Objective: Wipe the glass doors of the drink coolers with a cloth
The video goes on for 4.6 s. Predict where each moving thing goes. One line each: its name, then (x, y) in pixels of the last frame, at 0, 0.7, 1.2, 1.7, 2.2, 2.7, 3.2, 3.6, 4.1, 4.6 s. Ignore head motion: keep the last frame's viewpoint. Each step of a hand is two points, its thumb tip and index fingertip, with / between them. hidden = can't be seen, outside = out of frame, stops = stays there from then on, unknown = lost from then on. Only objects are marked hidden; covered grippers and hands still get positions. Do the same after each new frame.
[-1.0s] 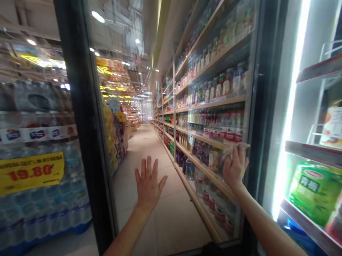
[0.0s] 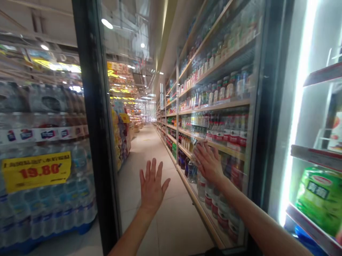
small pale cleaning cloth: (201, 151) (251, 127) (249, 102) (249, 122) (213, 85) (217, 74) (184, 90) (133, 69) (135, 69) (163, 79)
left hand: (167, 177)/(162, 164) (162, 156)/(155, 140) (154, 136)/(145, 120) (145, 122)/(136, 107) (147, 97)/(138, 82) (145, 108)/(138, 92) (189, 108)/(189, 91) (152, 77)/(144, 64) (151, 77)/(146, 65) (174, 90)/(175, 79)
right hand: (204, 158)/(200, 146) (244, 134)/(249, 122) (243, 102)/(248, 91) (242, 127)/(247, 117) (209, 92)/(208, 79) (203, 81)/(207, 69) (188, 93)/(190, 72) (211, 106)/(215, 91) (209, 108)/(212, 93) (211, 108)/(214, 92)

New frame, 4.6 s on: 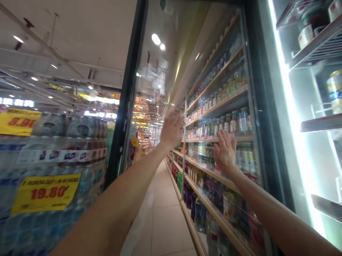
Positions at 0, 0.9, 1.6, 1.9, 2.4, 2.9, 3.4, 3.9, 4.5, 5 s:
small pale cleaning cloth: (174, 121) (233, 141) (212, 138) (208, 143) (168, 139) (168, 186) (168, 171) (199, 161) (214, 217) (169, 184)
left hand: (182, 129)/(183, 120) (231, 148)/(236, 142) (216, 152)/(221, 144) (207, 156)/(215, 147) (171, 151)/(177, 140) (161, 184)/(175, 180) (167, 182)/(175, 173) (201, 177)/(206, 167) (208, 223)/(218, 214) (164, 204)/(175, 195)
right hand: (214, 145)/(216, 132) (260, 153)/(261, 139) (249, 153)/(250, 139) (234, 152)/(235, 138) (214, 154)/(213, 142) (209, 161)/(207, 148) (220, 166)/(218, 152) (232, 177)/(232, 163) (231, 196)/(230, 180) (218, 194)/(217, 179)

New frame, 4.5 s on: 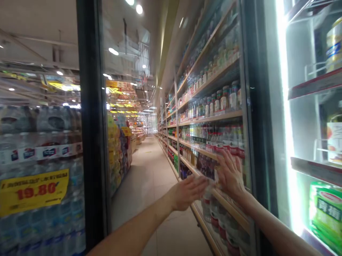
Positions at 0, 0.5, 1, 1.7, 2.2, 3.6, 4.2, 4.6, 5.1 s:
small pale cleaning cloth: (204, 187) (159, 164) (142, 181) (186, 162) (222, 169) (216, 133) (185, 112) (179, 127) (165, 158)
left hand: (199, 193)/(208, 184) (156, 183)/(165, 173) (136, 195)/(144, 185) (185, 175)/(192, 166) (223, 174)/(229, 167) (216, 141)/(223, 133) (187, 132)/(192, 119) (177, 141)/(184, 130) (158, 164)/(170, 156)
right hand: (220, 167)/(219, 153) (207, 167)/(207, 154) (202, 166)/(200, 154) (215, 173)/(213, 160) (247, 179)/(246, 164) (246, 156)/(249, 140) (227, 148)/(229, 133) (210, 146)/(210, 131) (195, 146)/(194, 132)

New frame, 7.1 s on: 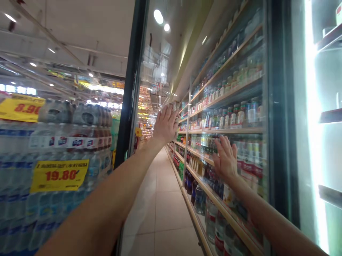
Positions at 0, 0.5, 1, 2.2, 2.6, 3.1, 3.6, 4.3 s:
small pale cleaning cloth: (170, 114) (205, 129) (205, 132) (203, 141) (202, 148) (235, 119) (230, 141) (242, 149)
left hand: (180, 126)/(181, 114) (205, 139)/(208, 126) (209, 145)/(215, 135) (174, 150)/(168, 134) (177, 159)/(171, 143) (175, 160)/(171, 144) (175, 161)/(172, 146) (175, 173)/(174, 158)
right hand: (214, 154)/(215, 140) (221, 154)/(221, 140) (223, 156)/(224, 142) (202, 149)/(201, 137) (200, 158)/(199, 147) (231, 125)/(231, 114) (228, 145)/(228, 136) (231, 152)/(234, 142)

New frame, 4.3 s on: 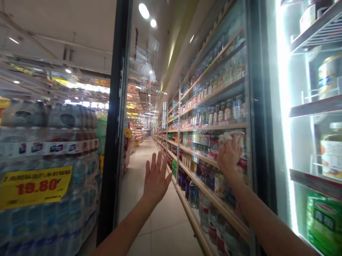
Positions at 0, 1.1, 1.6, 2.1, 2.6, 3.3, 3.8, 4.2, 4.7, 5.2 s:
small pale cleaning cloth: (229, 143) (232, 162) (231, 167) (209, 175) (203, 177) (202, 188) (215, 190) (200, 188) (203, 161) (152, 188)
left hand: (168, 172)/(166, 157) (171, 182)/(169, 168) (170, 184)/(169, 169) (170, 185)/(169, 170) (171, 189)/(170, 175) (169, 198)/(171, 183) (169, 200)/(170, 184) (167, 203)/(169, 189) (155, 204)/(154, 188) (134, 230)/(141, 212)
right hand: (219, 147)/(221, 137) (222, 166)/(221, 156) (221, 174)/(222, 162) (208, 184)/(204, 173) (205, 188)/(199, 178) (206, 196)/(200, 185) (216, 201)/(209, 189) (201, 197)/(194, 186) (195, 176)/(193, 164) (155, 193)/(145, 187)

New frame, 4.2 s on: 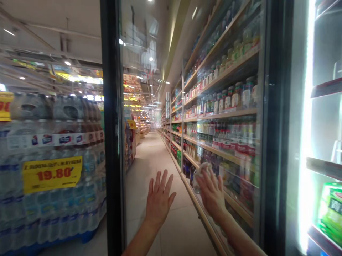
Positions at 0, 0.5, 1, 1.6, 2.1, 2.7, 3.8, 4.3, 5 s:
small pale cleaning cloth: (204, 176) (208, 149) (155, 174) (135, 147) (133, 152) (202, 124) (251, 99) (215, 95) (178, 87)
left hand: (171, 189)/(172, 175) (159, 189)/(158, 174) (140, 211)/(145, 196) (109, 201)/(104, 185) (127, 167)/(123, 151) (156, 149)/(151, 134) (168, 124)/(163, 108) (159, 117)/(152, 103) (141, 121)/(135, 107)
right hand: (204, 184)/(197, 173) (199, 164)/(197, 152) (159, 179)/(148, 173) (134, 169)/(126, 161) (136, 154)/(126, 148) (197, 133)/(195, 122) (239, 104)/(242, 95) (210, 101)/(209, 90) (172, 99)/(169, 89)

